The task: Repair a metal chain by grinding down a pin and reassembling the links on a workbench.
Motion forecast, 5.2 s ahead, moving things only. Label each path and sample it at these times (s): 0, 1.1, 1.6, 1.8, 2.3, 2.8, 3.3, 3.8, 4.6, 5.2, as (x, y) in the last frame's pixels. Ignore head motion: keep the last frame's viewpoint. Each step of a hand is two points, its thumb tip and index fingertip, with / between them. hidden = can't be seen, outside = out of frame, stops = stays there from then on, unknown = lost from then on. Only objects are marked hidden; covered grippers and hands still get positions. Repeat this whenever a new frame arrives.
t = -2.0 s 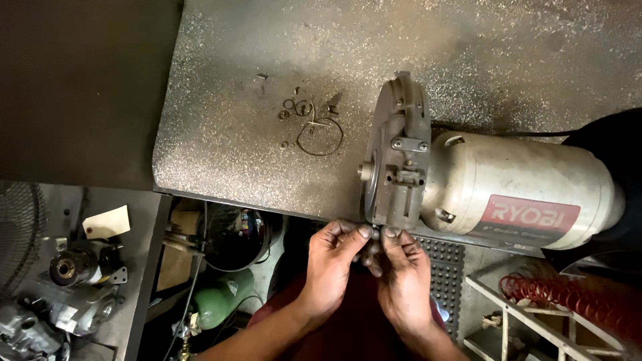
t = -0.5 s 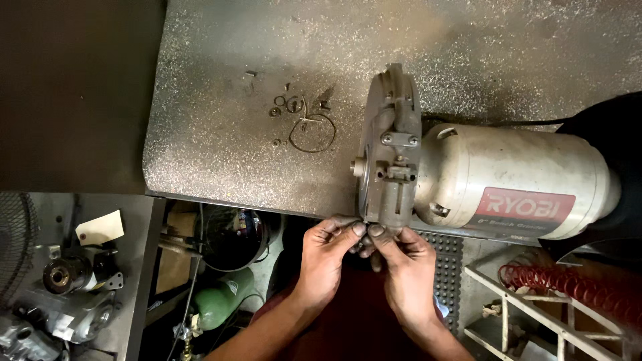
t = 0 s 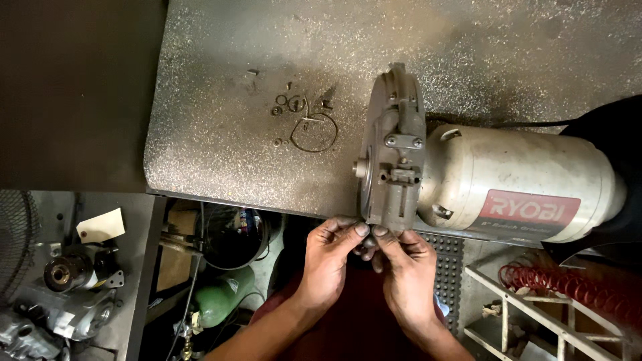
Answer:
right hand: (377, 229)/(376, 242) (379, 229)/(375, 243) (379, 229)/(374, 243) (380, 229)/(376, 244) (381, 228)/(376, 248) (381, 230)/(379, 248) (383, 227)/(378, 245) (384, 225)/(381, 247) (379, 233)/(373, 246) (372, 234)/(373, 229)

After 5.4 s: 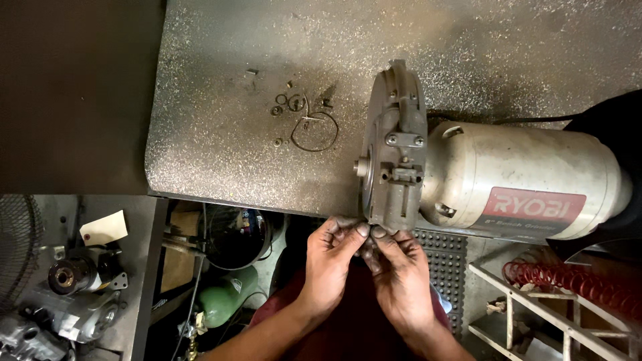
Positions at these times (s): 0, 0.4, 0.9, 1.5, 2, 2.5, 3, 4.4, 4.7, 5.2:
small metal chain piece: (370, 229) (373, 229) (375, 231) (373, 226) (372, 226) (269, 261) (80, 352) (208, 237) (282, 215) (313, 223)
left hand: (366, 230)/(364, 230) (367, 229)/(365, 231) (367, 232)/(366, 234) (366, 231)/(368, 227) (363, 234)/(366, 228) (254, 277)/(263, 256) outside (161, 243)/(172, 236) (252, 177)/(250, 173) (281, 112)/(276, 105)
right hand: (376, 234)/(379, 228) (379, 231)/(382, 232) (383, 234)/(383, 230) (381, 236)/(379, 228) (378, 235)/(380, 230) (292, 259)/(295, 266) (76, 350)/(85, 351) (210, 239)/(212, 243) (280, 219)/(281, 221) (312, 226)/(314, 224)

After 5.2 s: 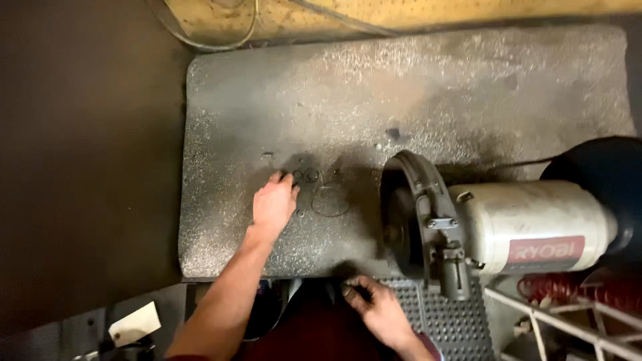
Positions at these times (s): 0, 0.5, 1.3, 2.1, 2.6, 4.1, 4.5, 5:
small metal chain piece: (346, 288) hidden hidden (302, 209) (299, 215) (374, 301) (406, 313) (403, 292)
large thin wire loop: (330, 201) (330, 201) hidden (300, 202) (301, 204) (307, 206) stops
left hand: (296, 187)/(290, 181) (308, 186)/(302, 173) (269, 212)/(274, 201) (281, 215)/(282, 204) (286, 222)/(290, 211) (351, 290)/(355, 281) (403, 316)/(405, 307) (400, 298)/(399, 297)
right hand: (346, 292)/(346, 288) (331, 225)/(344, 210) (322, 189)/(321, 183) (308, 210)/(305, 204) (306, 216)/(304, 210) (376, 307)/(376, 310) (409, 316)/(405, 318) (409, 296)/(409, 298)

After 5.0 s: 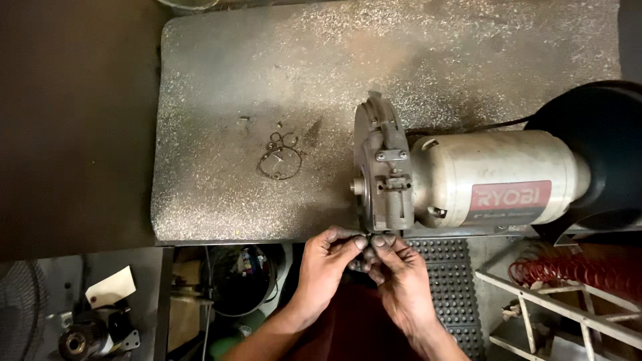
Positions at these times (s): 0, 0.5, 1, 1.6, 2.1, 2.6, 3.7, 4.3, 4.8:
left hand: (363, 243)/(363, 242) (367, 241)/(365, 246) (369, 241)/(367, 245) (368, 241)/(365, 245) (371, 244)/(365, 246) (372, 242)/(368, 245) (369, 256)/(366, 249) (363, 251)/(363, 245) (365, 246)/(363, 244)
right hand: (375, 243)/(375, 245) (380, 242)/(378, 249) (383, 241)/(378, 247) (380, 241)/(379, 250) (384, 243)/(383, 244) (383, 240)/(382, 246) (384, 252)/(382, 266) (372, 245)/(375, 251) (377, 245)/(375, 251)

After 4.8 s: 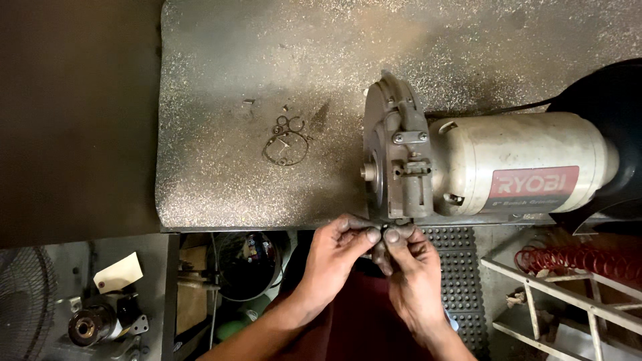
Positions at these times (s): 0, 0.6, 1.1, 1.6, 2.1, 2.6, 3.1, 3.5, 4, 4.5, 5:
small metal chain piece: (384, 229) (383, 262) (384, 260) (385, 243) (386, 230) (384, 227) (380, 226) (378, 224) (377, 225) (382, 259) (297, 267)
left hand: (377, 237)/(375, 234) (374, 263)/(381, 248) (378, 260)/(381, 244) (379, 247)/(375, 241) (377, 235)/(376, 232) (375, 230)/(376, 232) (375, 228)/(372, 228) (372, 226)/(371, 222) (371, 228)/(369, 223) (376, 261)/(377, 253) (285, 272)/(287, 267)
right hand: (390, 235)/(388, 241) (388, 269)/(381, 273) (388, 267)/(379, 271) (390, 251)/(389, 252) (392, 238)/(391, 235) (391, 232)/(391, 231) (386, 232)/(384, 236) (380, 232)/(381, 231) (381, 233)/(383, 233) (385, 268)/(386, 264) (306, 268)/(305, 267)

